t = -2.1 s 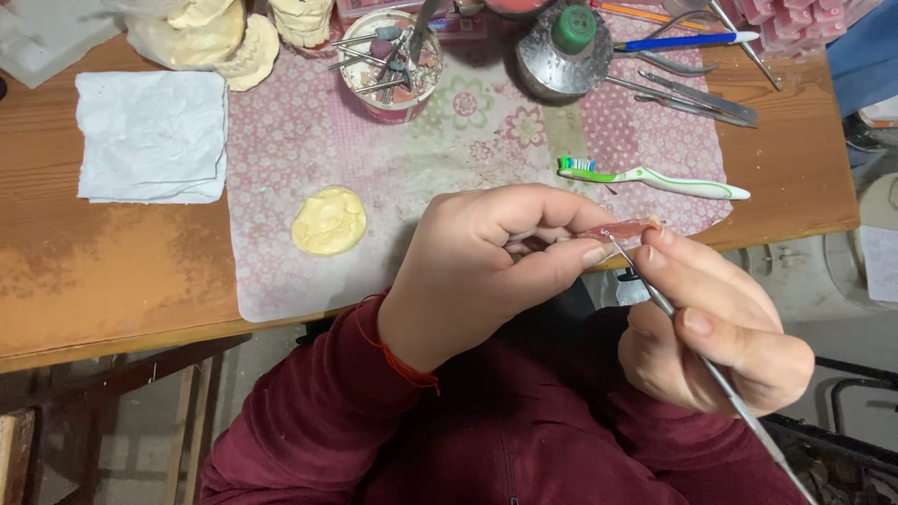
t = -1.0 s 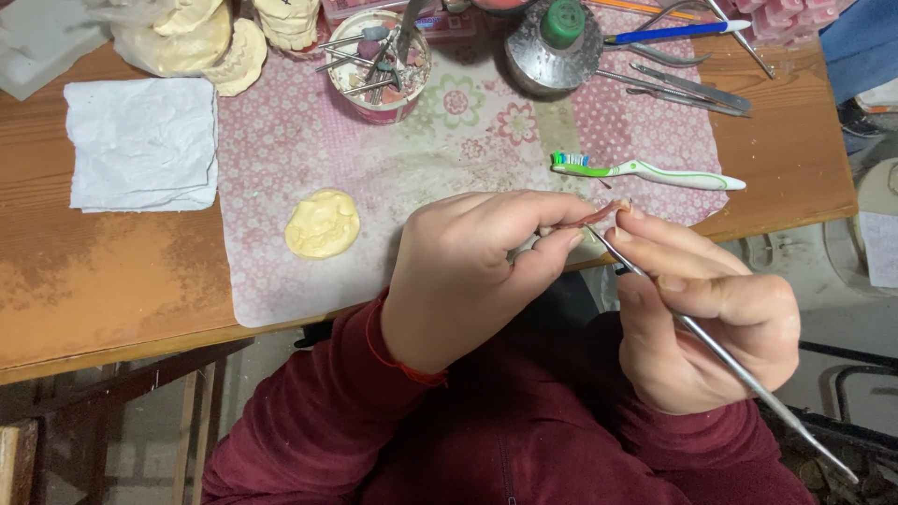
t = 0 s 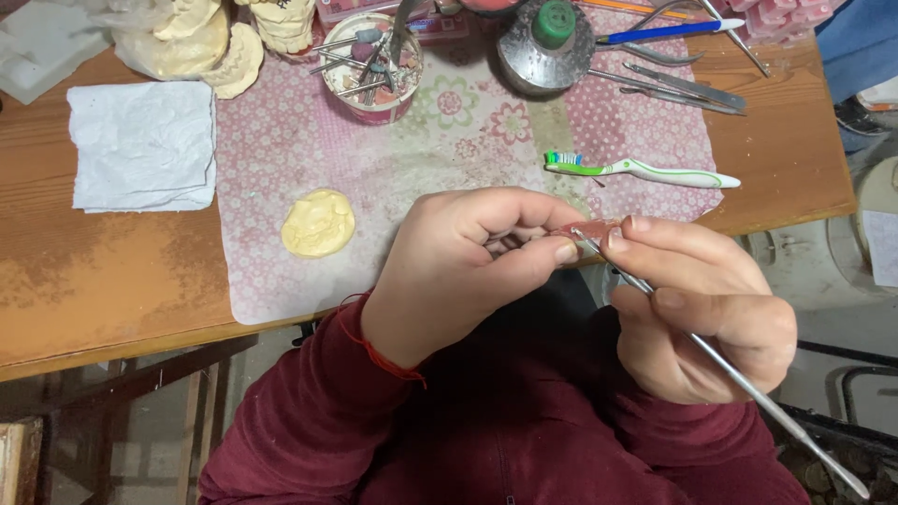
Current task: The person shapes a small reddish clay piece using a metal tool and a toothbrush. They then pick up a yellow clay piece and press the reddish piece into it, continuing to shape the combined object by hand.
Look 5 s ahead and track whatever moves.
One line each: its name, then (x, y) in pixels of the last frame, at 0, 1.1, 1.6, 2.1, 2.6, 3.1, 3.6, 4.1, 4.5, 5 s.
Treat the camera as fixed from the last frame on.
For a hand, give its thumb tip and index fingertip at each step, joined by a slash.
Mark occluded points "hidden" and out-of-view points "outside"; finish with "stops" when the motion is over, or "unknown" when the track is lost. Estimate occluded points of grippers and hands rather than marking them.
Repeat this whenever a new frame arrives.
small reddish denture-like piece: (589, 231) (583, 235) (592, 246) (613, 274) (623, 274) (611, 251) (609, 248) (502, 249) (334, 317) (402, 352)
long metal sculpting tool: (718, 361) (734, 348) (791, 302) (828, 317) (812, 348) (738, 367) (735, 362) (771, 119) (733, 99) (693, 78)
green and white toothbrush: (640, 168) (640, 168) (640, 168) (640, 168) (640, 168) (640, 168) (640, 168) (640, 168) (632, 167) (641, 136)
left hand: (572, 248)/(583, 234) (570, 247)/(581, 233) (568, 264)/(584, 240) (589, 289)/(614, 265) (612, 288)/(628, 266) (593, 268)/(604, 247) (594, 262)/(603, 242) (496, 262)/(497, 253) (320, 310)/(328, 314) (370, 361)/(392, 357)
right hand: (626, 291)/(685, 306) (630, 292)/(673, 295) (740, 272)/(780, 284) (808, 294)/(763, 275) (837, 379)/(727, 303) (698, 342)/(662, 307) (697, 336)/(655, 302) (770, 118)/(783, 108) (698, 127)/(694, 117) (548, 226)/(533, 207)

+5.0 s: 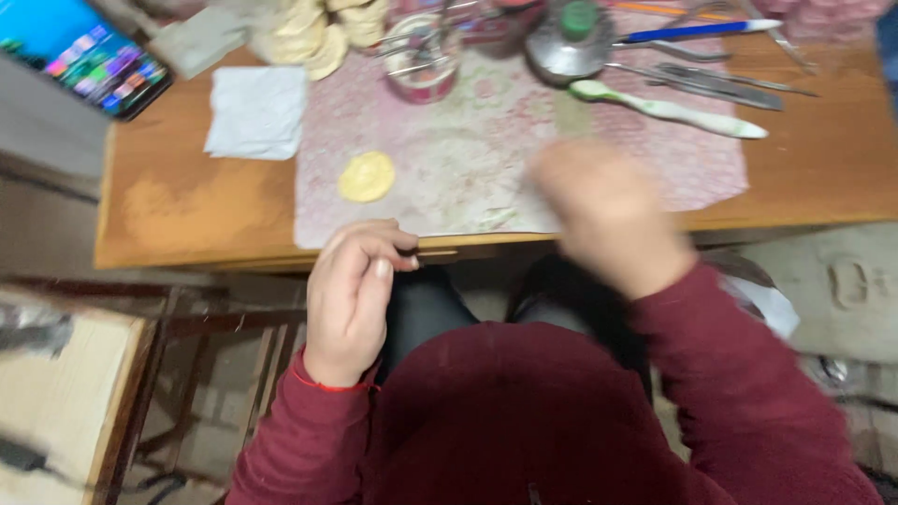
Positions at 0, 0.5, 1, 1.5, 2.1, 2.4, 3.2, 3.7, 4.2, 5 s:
small reddish denture-like piece: (408, 258) (442, 266) (440, 260) (445, 243) (448, 246) (383, 273) (312, 303) (313, 161) (297, 180) (339, 200)
round yellow dental cast: (365, 177) (365, 177) (365, 177) (365, 177) (365, 177) (365, 177) (365, 177) (365, 177) (365, 177) (358, 200)
left hand: (381, 254)/(402, 265) (428, 257)/(439, 270) (428, 250)/(439, 264) (426, 235)/(438, 244) (435, 261)/(444, 248) (392, 290)/(385, 262) (302, 306)/(304, 279) (322, 170)/(315, 157) (302, 182)/(293, 175) (338, 191)/(339, 190)
right hand: (558, 190)/(545, 172) (609, 234)/(648, 154) (768, 154)/(831, 95) outside (467, 257)/(466, 221) (413, 268)/(412, 251) (342, 301)/(341, 288) (392, 173)/(375, 142) (366, 229)/(340, 134) (353, 244)/(352, 105)

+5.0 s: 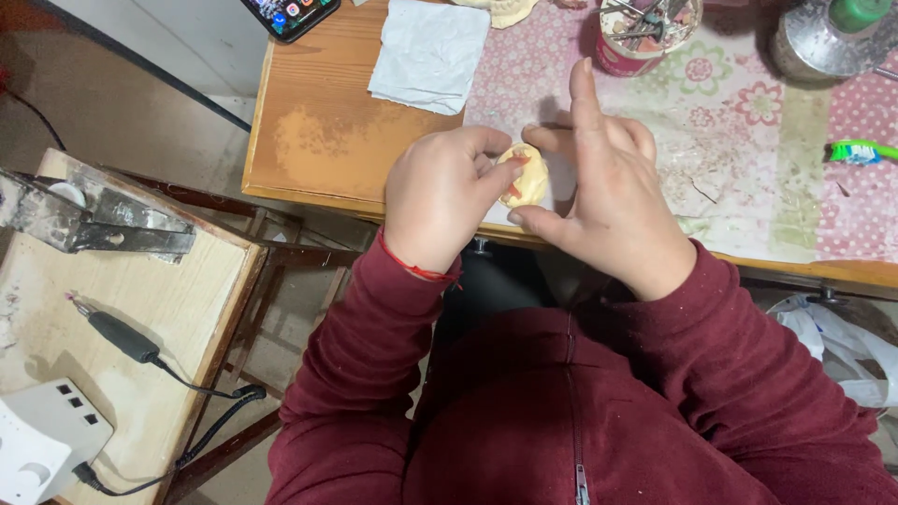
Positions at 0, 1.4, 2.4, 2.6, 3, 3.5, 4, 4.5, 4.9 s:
small reddish denture-like piece: (514, 174) (565, 188) (590, 178) (587, 178) (590, 178) (654, 181) (662, 167) (655, 168) (654, 167)
round yellow dental cast: (523, 175) (570, 176) (587, 180) (583, 182) (586, 180) (646, 177) (656, 161) (645, 164) (641, 163)
left hand: (520, 164)/(513, 162) (577, 190)/(568, 148) (573, 203)/(569, 159) (568, 202)/(567, 162) (573, 191)/(571, 153) (655, 178)/(662, 140) (658, 188)/(682, 123) (655, 197)/(672, 124) (651, 203)/(668, 125)
right hand: (515, 224)/(582, 70) (586, 191)/(606, 124) (607, 192)/(620, 162) (603, 196)/(616, 169) (604, 199)/(621, 170) (695, 128)/(598, 207) (717, 116)/(623, 141) (714, 119)/(609, 141) (710, 119)/(612, 167)

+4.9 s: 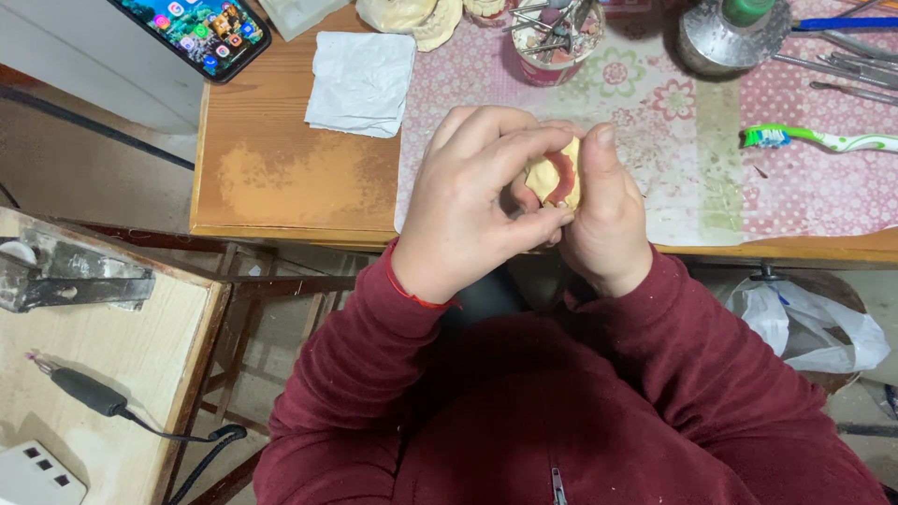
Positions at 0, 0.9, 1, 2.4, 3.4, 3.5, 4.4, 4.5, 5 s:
small reddish denture-like piece: (565, 175) (511, 210) (508, 213) (539, 229) (532, 229) (538, 237) (507, 189) (511, 179) (535, 157)
round yellow dental cast: (554, 173) (606, 140) (600, 144) (600, 145) (600, 145) (600, 145) (600, 145) (600, 145) (613, 161)
left hand: (572, 208)/(571, 136) (481, 241)/(552, 177) (473, 244)/(552, 182) (524, 270)/(556, 189) (500, 256)/(570, 203) (507, 260)/(568, 212) (494, 188)/(519, 174) (496, 175)/(524, 157) (524, 162)/(539, 138)
right hand: (602, 128)/(530, 178) (597, 139)/(610, 96) (590, 140)/(603, 114) (549, 238)/(554, 230) (600, 232)/(636, 194) (572, 259)/(603, 200) (581, 186)/(655, 60) (585, 181)/(657, 60) (629, 168)/(661, 129)

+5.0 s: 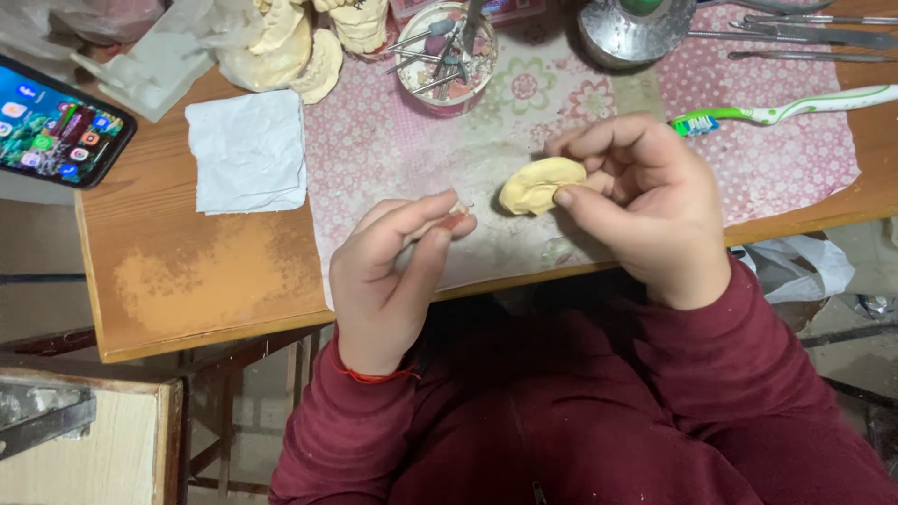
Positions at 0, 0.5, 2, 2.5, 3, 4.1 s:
small reddish denture-like piece: (450, 220) hidden hidden (480, 226) (488, 239) (495, 230)
round yellow dental cast: (542, 187) (554, 190) (564, 193) (570, 175) (574, 172) (566, 180)
left hand: (439, 229)/(450, 199) (486, 240)/(505, 201) (493, 242)/(506, 197) (467, 243)/(484, 190) (503, 268)/(506, 195) (503, 267)/(497, 191)
right hand: (558, 197)/(581, 150) (580, 191)/(586, 150) (604, 189)/(588, 146) (607, 176)/(591, 127) (605, 177)/(594, 125) (601, 185)/(588, 133)

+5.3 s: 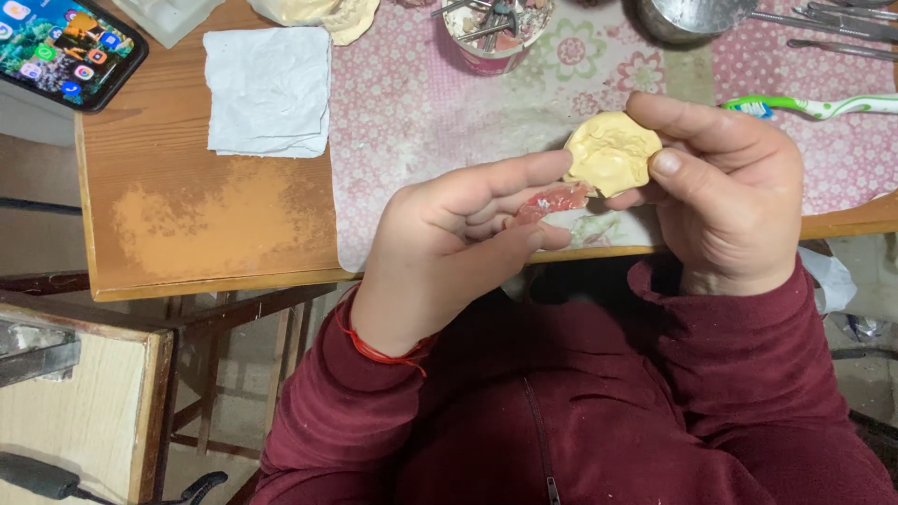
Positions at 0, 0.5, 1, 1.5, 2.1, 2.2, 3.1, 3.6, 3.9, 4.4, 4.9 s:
small reddish denture-like piece: (551, 202) (556, 215) (561, 206) (561, 208) (564, 218) (565, 221) (524, 227) (523, 219) (523, 220) (514, 222) (515, 216)
left hand: (554, 238)/(568, 164) (560, 249)/(576, 192) (553, 240)/(572, 178) (544, 238)/(569, 180) (552, 235)/(567, 199) (553, 239)/(566, 204) (503, 234)/(533, 228) (502, 231)/(532, 225) (503, 229)/(529, 226) (495, 230)/(519, 235) (498, 223)/(523, 225)

